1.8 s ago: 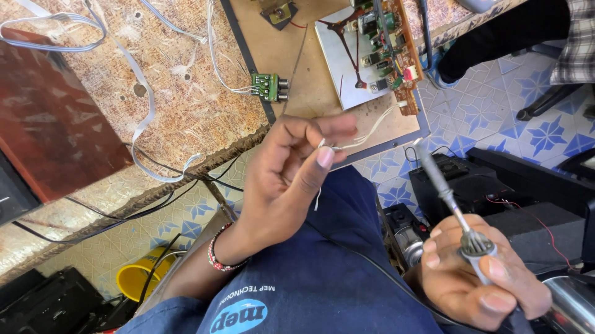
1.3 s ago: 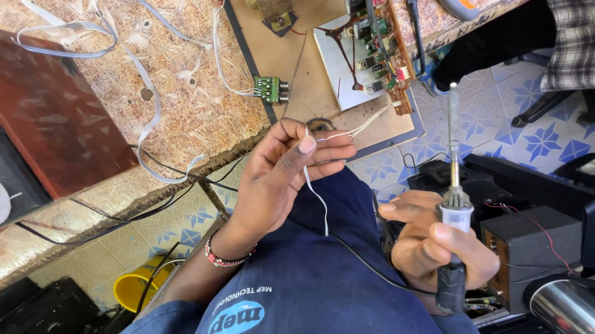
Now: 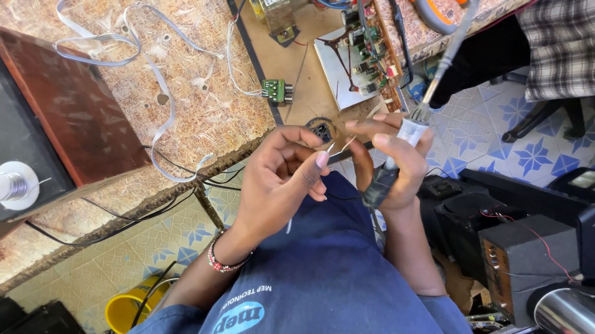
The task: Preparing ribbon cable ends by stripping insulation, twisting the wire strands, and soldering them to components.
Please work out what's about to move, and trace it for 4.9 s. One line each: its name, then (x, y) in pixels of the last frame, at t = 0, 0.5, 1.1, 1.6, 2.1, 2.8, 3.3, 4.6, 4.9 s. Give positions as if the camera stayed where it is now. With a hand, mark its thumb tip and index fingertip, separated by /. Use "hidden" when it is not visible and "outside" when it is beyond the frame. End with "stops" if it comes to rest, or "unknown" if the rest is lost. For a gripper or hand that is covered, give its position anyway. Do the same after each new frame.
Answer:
soldering iron: (418, 115) (414, 113) (448, 164) (453, 168) (428, 150) (422, 123) (426, 127) (437, 124) (427, 115)
thin white two-strand wire: (335, 151) (337, 156) (353, 169) (350, 169) (344, 150) (344, 135) (347, 139) (344, 128) (344, 129)
left hand: (321, 156)/(322, 146) (330, 159)/(333, 149) (339, 177)/(350, 166) (339, 175)/(350, 166) (343, 161)/(345, 151) (340, 146)/(337, 138) (339, 152)/(339, 145) (329, 136)/(332, 126) (336, 137)/(338, 126)
right hand: (347, 139)/(374, 141) (350, 140)/(370, 139) (352, 178)/(398, 184) (349, 178)/(393, 187) (344, 167)/(383, 174) (348, 140)/(375, 148) (352, 144)/(381, 151) (358, 132)/(384, 146) (357, 134)/(378, 145)

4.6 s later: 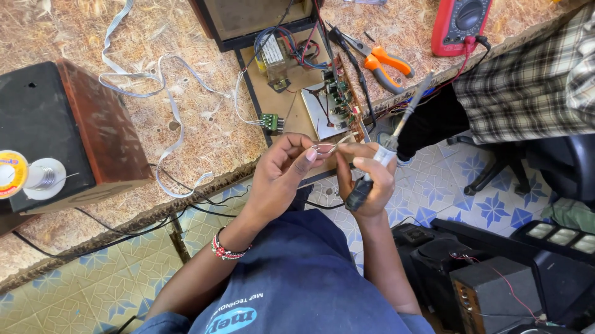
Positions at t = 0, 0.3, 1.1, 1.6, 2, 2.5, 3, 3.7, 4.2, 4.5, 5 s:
soldering iron: (390, 146) (383, 141) (389, 150) (382, 155) (380, 147) (396, 141) (392, 143) (411, 157) (394, 166) stops
thin white two-strand wire: (325, 148) (325, 150) (327, 152) (329, 152) (333, 151) (336, 146) (335, 149) (340, 152) (337, 156) stops
left hand: (314, 152)/(316, 149) (319, 153)/(321, 148) (321, 154)/(324, 149) (319, 152)/(323, 149) (321, 149)/(322, 146) (326, 150)/(326, 148) (330, 154)/(329, 153) stops
right hand: (335, 153)/(354, 161) (334, 155)/(350, 162) (333, 155)/(355, 167) (335, 159)/(349, 172) (340, 161)/(351, 169) (346, 152)/(372, 153) (344, 157)/(372, 155) (343, 168)/(379, 168) (333, 160)/(357, 171) (337, 157)/(356, 169) (339, 161)/(357, 172)

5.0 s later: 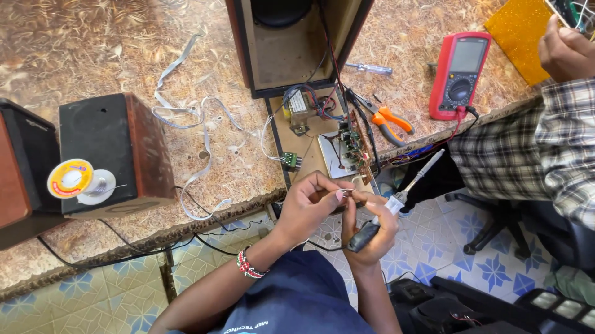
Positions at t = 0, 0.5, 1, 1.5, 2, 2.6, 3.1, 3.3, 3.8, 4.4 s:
soldering iron: (395, 202) (420, 242) (403, 227) (390, 194) (395, 205) (389, 194) (389, 189) stops
thin white two-strand wire: (346, 192) (340, 181) (338, 188) (341, 195) (341, 199) (340, 201) (339, 207) (340, 207) (333, 192) (345, 189)
left hand: (342, 193)/(340, 190) (336, 184)/(336, 182) (339, 194)/(336, 190) (334, 188)/(340, 193) (331, 199)/(343, 186) (338, 213)/(335, 194) (328, 214)/(336, 207) (330, 215)/(335, 205) (330, 195)/(327, 194) (341, 194)/(338, 191)
right hand: (350, 195)/(366, 205) (383, 265)/(400, 251) (383, 269)/(392, 233) (339, 200)/(367, 201) (342, 206)/(368, 212) (344, 201)/(365, 206) (346, 199)/(363, 201) (344, 198)/(362, 200) (349, 196)/(366, 198) (356, 195)/(369, 195)

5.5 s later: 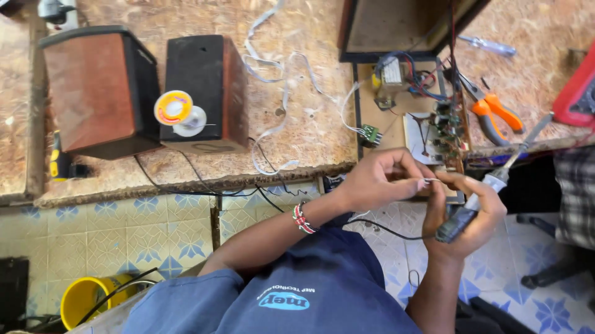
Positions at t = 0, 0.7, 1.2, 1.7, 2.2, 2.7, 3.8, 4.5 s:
soldering iron: (496, 180) (528, 274) (501, 285) (465, 269) (480, 284) (458, 260) stops
right hand: (439, 179)/(456, 180) outside/(541, 285) (506, 327)/(515, 295) (482, 302)/(480, 275) (475, 296)/(498, 295) (475, 275)/(478, 268) (473, 270)/(476, 262) (470, 268)/(474, 261)

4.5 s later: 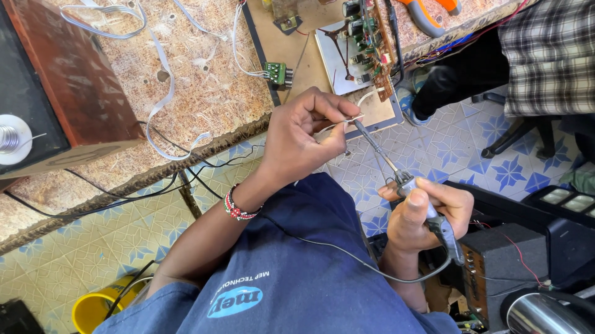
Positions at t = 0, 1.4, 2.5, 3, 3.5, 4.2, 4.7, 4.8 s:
soldering iron: (407, 186) (430, 203) (407, 134) (420, 133) (407, 129) (445, 169) (438, 209) (430, 209)
thin white two-strand wire: (348, 121) (351, 119) (349, 123) (352, 119) (345, 109) (345, 107) (349, 112) (349, 112)
left hand: (347, 127)/(341, 121) (349, 124)/(341, 123) (345, 134)/(345, 132) (348, 125)/(346, 125) (342, 114)/(338, 116) (341, 113)/(338, 115) (348, 119)/(343, 120) (349, 120)/(344, 121)
right hand: (420, 197)/(425, 185) (444, 212)/(445, 199) (348, 134)/(375, 133) (365, 128)/(393, 130) (368, 126)/(377, 124) (421, 202)/(431, 172) (454, 238)/(450, 203) (440, 229)/(444, 208)

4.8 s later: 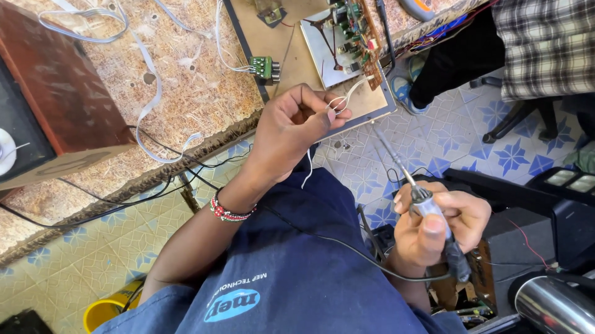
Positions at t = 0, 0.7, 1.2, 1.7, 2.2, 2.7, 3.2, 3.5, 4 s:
soldering iron: (423, 199) (410, 176) (410, 175) (415, 179) (419, 182) (433, 191) (437, 215) (440, 218) (208, 243)
thin white two-strand wire: (336, 105) (340, 110) (341, 109) (340, 109) (339, 110) (335, 107) (326, 117) stops
left hand: (336, 113)/(331, 115) (333, 116)/(330, 116) (333, 117)/(330, 115) (334, 117)/(330, 116) (332, 117)/(328, 116) (329, 115)/(326, 116) (280, 146)/(285, 137) (245, 183)/(255, 175) (219, 314)/(218, 277)
right hand: (433, 219)/(438, 198) (424, 191)/(423, 176) (425, 190)/(423, 176) (435, 198)/(431, 180) (440, 204)/(436, 185) (447, 222)/(453, 199) (438, 239)/(451, 224) (442, 240)/(451, 222) (226, 286)/(216, 255)

